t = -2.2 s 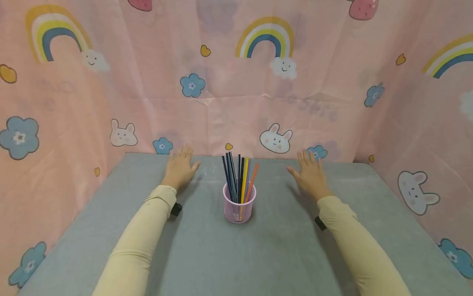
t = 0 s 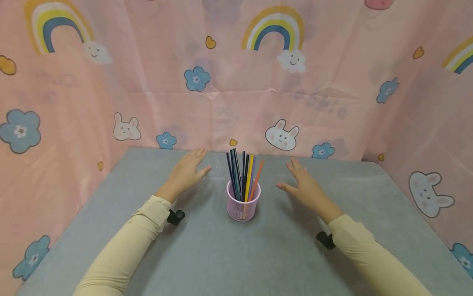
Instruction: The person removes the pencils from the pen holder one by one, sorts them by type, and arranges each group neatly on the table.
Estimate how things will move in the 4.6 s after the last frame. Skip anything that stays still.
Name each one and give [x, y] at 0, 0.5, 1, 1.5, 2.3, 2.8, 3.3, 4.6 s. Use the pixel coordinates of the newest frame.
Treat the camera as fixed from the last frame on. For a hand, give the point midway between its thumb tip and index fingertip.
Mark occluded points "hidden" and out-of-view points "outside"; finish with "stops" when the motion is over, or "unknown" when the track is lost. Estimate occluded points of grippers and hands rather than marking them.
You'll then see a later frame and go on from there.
left hand: [216, 158] [217, 160] [220, 166] [224, 171] [232, 178] [235, 180] [236, 183] [237, 183]
right hand: [288, 173] [287, 177] [287, 180] [285, 181] [279, 180] [274, 181] [271, 180] [265, 169]

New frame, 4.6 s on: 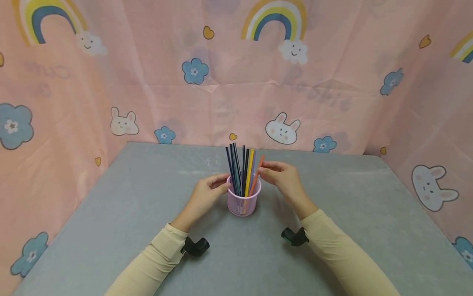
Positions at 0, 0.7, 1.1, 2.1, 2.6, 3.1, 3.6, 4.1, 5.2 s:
orange pencil with yellow eraser: [254, 182] [256, 178] [260, 170] [270, 156] [279, 159] [281, 171] [279, 182] [276, 191] [271, 202]
right hand: [266, 165] [268, 161] [273, 151] [282, 137] [289, 138] [287, 150] [285, 160] [282, 169] [275, 181]

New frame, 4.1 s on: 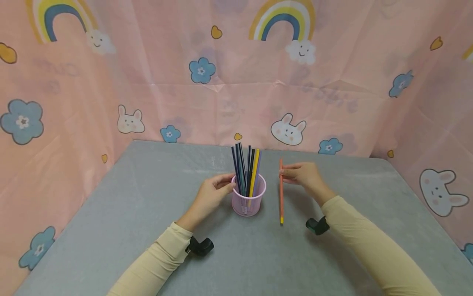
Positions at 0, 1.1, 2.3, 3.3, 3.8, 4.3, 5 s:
orange pencil with yellow eraser: [282, 192] [276, 203] stops
right hand: [287, 170] [279, 182] [278, 185] [276, 162] [270, 161] [266, 162] [266, 161]

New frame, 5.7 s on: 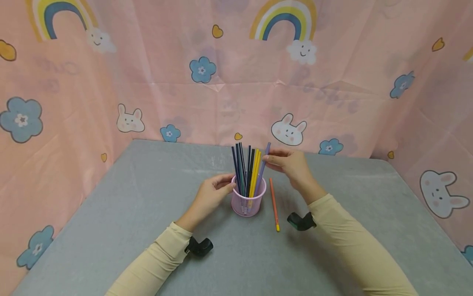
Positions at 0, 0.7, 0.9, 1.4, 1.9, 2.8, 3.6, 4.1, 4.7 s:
purple pencil with pink eraser: [262, 171] [265, 166] [266, 166] [270, 160] [279, 156] [288, 171] [288, 186] [287, 192] [285, 199]
right hand: [270, 154] [276, 148] [276, 148] [279, 142] [290, 135] [298, 150] [295, 163] [292, 170] [289, 176]

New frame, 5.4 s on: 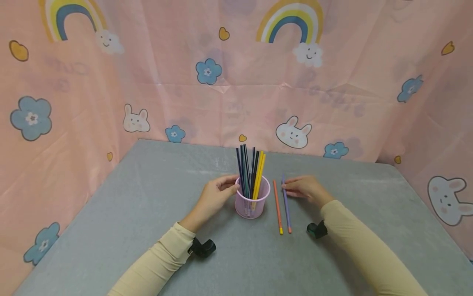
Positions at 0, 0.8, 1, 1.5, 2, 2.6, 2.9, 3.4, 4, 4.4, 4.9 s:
yellow pencil with blue eraser: [259, 180] [259, 180] [259, 180] [259, 180] [259, 180] [259, 180] [259, 180] [259, 180] [261, 178] [264, 174] [266, 172]
right hand: [289, 183] [288, 188] [289, 188] [285, 172] [278, 165] [272, 164] [270, 164] [268, 164] [270, 160] [273, 156] [276, 151]

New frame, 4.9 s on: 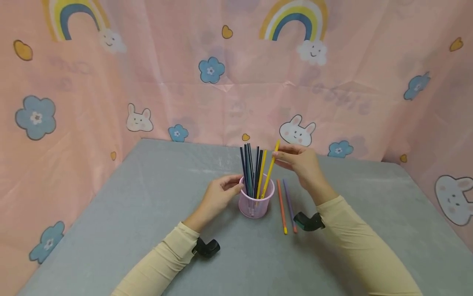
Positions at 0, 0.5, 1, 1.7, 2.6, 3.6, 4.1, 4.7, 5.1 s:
yellow pencil with blue eraser: [270, 171] [273, 164] [285, 159] [308, 171] [304, 195] [302, 201] [300, 206] stops
right hand: [280, 150] [286, 142] [299, 136] [318, 149] [308, 171] [305, 179] [301, 185] stops

